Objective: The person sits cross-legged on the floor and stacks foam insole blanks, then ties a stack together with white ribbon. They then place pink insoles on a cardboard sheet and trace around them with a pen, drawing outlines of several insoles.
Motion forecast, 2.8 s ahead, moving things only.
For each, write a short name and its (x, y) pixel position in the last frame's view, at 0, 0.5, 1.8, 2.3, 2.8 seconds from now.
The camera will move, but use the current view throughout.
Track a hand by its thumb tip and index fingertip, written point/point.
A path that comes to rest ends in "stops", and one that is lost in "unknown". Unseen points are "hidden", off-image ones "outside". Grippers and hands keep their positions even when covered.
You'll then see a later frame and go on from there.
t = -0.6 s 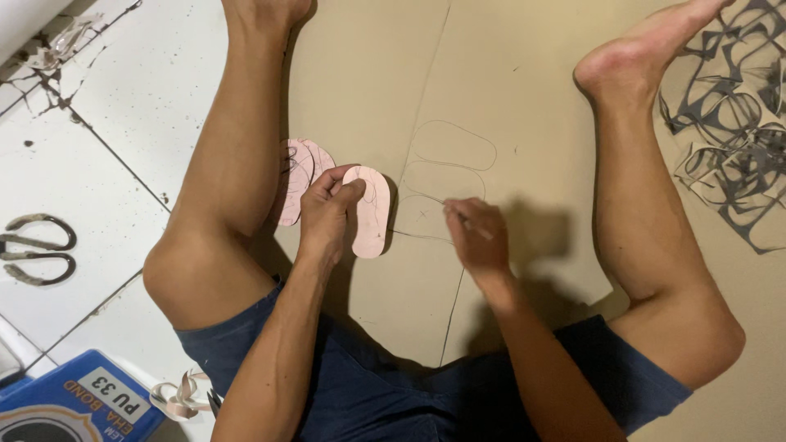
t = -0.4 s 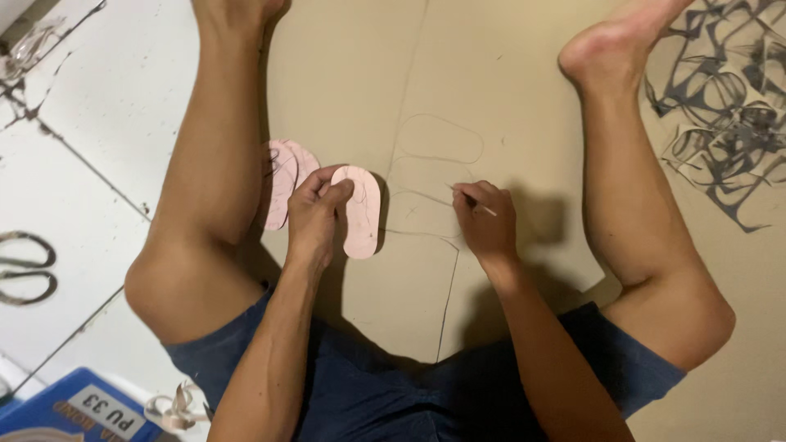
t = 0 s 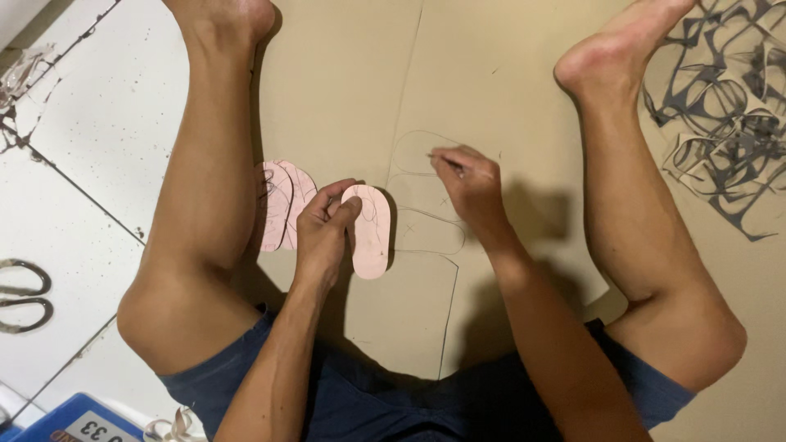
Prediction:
pink insole template: (368, 231) (366, 236) hidden hidden (46, 197)
thin pen: (450, 165) (522, 149) hidden (651, 116) (651, 116)
left hand: (356, 202)/(356, 186) (344, 197)/(341, 175) outside outside (14, 3)/(25, 25)
right hand: (441, 164)/(437, 160) (512, 144)/(507, 132) unknown

